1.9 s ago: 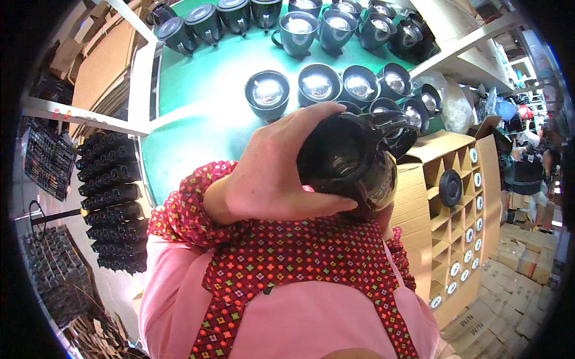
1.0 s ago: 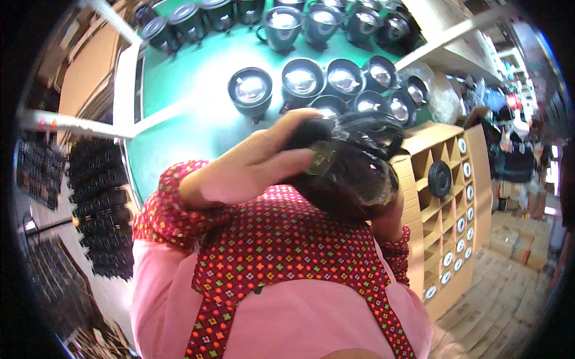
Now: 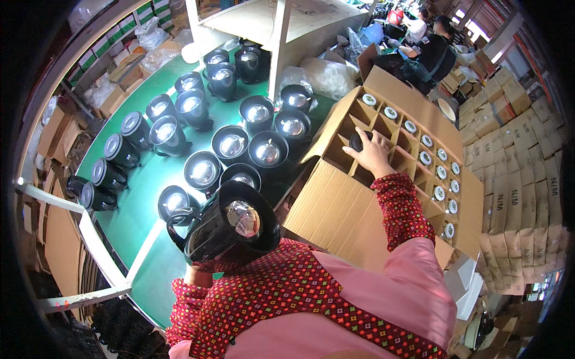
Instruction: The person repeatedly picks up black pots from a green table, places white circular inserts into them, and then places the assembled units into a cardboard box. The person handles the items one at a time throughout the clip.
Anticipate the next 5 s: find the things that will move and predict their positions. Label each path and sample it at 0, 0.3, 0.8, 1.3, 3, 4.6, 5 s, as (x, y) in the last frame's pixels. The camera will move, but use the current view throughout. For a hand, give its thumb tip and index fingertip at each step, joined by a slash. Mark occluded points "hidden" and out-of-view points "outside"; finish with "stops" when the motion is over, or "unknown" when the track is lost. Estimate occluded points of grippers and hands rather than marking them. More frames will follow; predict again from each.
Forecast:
black pot with silver liner: (229, 229) (228, 223) (218, 231) (219, 242) (221, 233) (218, 218) (223, 220)
round black base cap: (360, 141) (356, 139) (237, 209) (226, 237) (254, 202) (250, 202) (259, 199)
left hand: (206, 228)/(213, 215) (209, 228)/(218, 213) (211, 225)/(221, 210) (202, 220)/(212, 204) (196, 244)/(187, 222) (178, 231)/(185, 212) (166, 249)/(180, 216)
right hand: (345, 150)/(359, 127) (348, 142)/(357, 124) (255, 231)/(234, 168) (266, 269)/(220, 220) (254, 181)/(233, 175) (281, 192)/(246, 156) (281, 177)/(253, 153)

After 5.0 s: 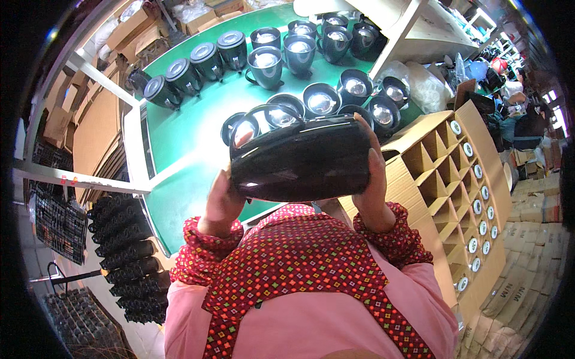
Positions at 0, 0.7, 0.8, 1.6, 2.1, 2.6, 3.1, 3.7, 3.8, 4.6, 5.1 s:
black pot with silver liner: (299, 162) (255, 219) (260, 215) (240, 185) (178, 199) (149, 151) (142, 113) stops
round black base cap: (364, 154) (282, 234) (287, 229) (280, 169) (152, 205) (126, 137) (131, 107) stops
left hand: (223, 164)/(252, 140) (253, 169)/(283, 174) (254, 171)/(284, 177) (223, 178)/(244, 161) (216, 199)/(213, 169) (167, 174)/(167, 180) (159, 123)/(160, 128) (159, 127)/(158, 136) (160, 119)/(159, 126) (367, 170)/(391, 131) (417, 200)/(441, 172)
right hand: (377, 149)/(354, 116) (319, 268)/(288, 266) (319, 266)/(291, 262) (318, 211)/(318, 137) (271, 214)/(219, 171) (223, 159)/(204, 121) (284, 160)/(283, 139) (331, 176)/(338, 159) (365, 192)/(380, 172) (412, 234)/(428, 220) (475, 181)/(480, 177)

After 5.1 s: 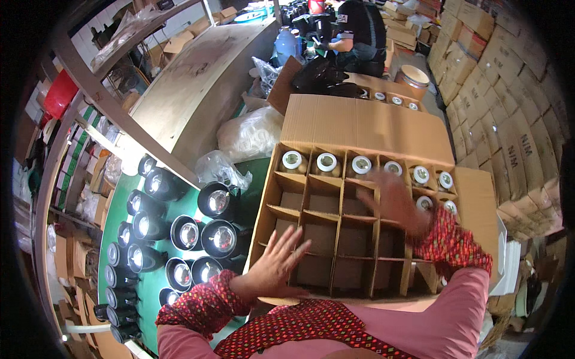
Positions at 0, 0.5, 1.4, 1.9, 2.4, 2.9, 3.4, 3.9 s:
empty black pot shell: (318, 76) (318, 76) (309, 78) (288, 104) (291, 113) (304, 117) (300, 112) (296, 114)
empty black pot shell: (349, 92) (349, 92) (349, 92) (349, 92) (349, 92) (349, 92) (313, 90) (316, 95)
left hand: (304, 290)/(307, 241) (319, 148)/(305, 134) (324, 137)/(305, 150) (286, 129)/(254, 116) (280, 126)/(278, 138) (293, 132)/(288, 144) (296, 133)/(292, 144) (288, 130)/(287, 142)
right hand: (360, 194)/(364, 179) (326, 82)/(331, 72) (332, 76)/(346, 71) (315, 90)/(311, 93) (334, 94)/(329, 81) (335, 87)/(327, 83) (334, 88)/(335, 83) (338, 99)/(337, 97)

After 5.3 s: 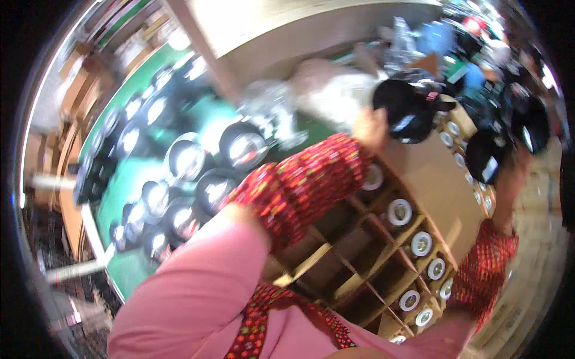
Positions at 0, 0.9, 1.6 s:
empty black pot shell: (405, 109) (73, 234) (126, 272)
empty black pot shell: (488, 155) hidden (134, 278)
empty black pot shell: (525, 120) (93, 254) (113, 261)
left hand: (379, 113)/(374, 121) (80, 252)/(77, 239) (129, 282)/(130, 279)
right hand: (510, 152)/(513, 138) outside/(202, 309) (130, 264)/(127, 262)

